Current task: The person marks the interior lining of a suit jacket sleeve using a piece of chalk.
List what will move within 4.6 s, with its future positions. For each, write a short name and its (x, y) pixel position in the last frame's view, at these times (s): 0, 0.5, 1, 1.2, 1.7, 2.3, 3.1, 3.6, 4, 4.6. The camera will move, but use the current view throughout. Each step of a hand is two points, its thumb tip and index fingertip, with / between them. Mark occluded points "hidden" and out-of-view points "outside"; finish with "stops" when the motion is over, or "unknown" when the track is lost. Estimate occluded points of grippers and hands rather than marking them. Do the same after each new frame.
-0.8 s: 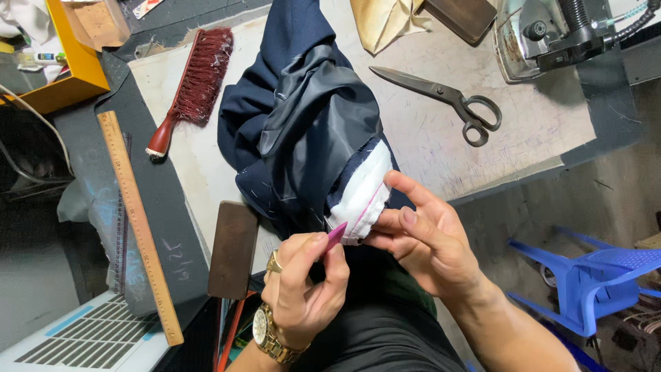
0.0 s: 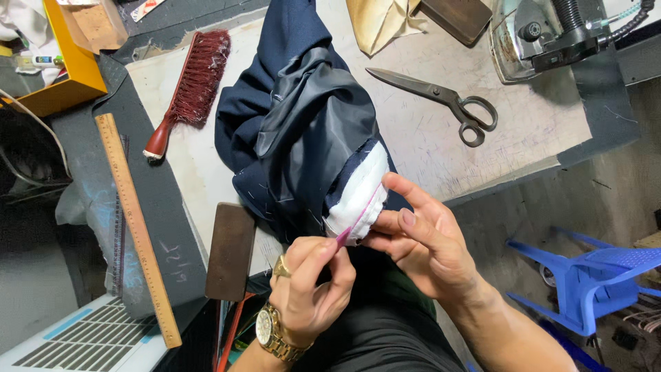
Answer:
pink tailor's chalk: (343, 237) (344, 230) (346, 225) (345, 227) (299, 233) (220, 218) (257, 191) (273, 159) (109, 50) (111, 22)
navy suit jacket with gray lining: (302, 136) (300, 137) (299, 137) (298, 138) (303, 134) (307, 139) (321, 119) (319, 115) (314, 127) (322, 116)
left hand: (336, 245)/(329, 242) (339, 238)/(330, 234) (341, 235)/(332, 233) (340, 238)/(331, 236) (307, 241)/(282, 234) (225, 225)/(203, 222) (258, 201)/(239, 193) (274, 174)/(255, 165) (124, 76)/(102, 61) (216, 56)/(222, 42)
right hand: (402, 216)/(383, 178) (415, 212)/(382, 178) (414, 213)/(381, 178) (421, 208)/(385, 177) (421, 169)/(398, 154) (392, 197)/(316, 195) (480, 72)/(382, 81) (454, 53)/(393, 69) (414, 92)/(390, 101) (404, 147)/(386, 165)

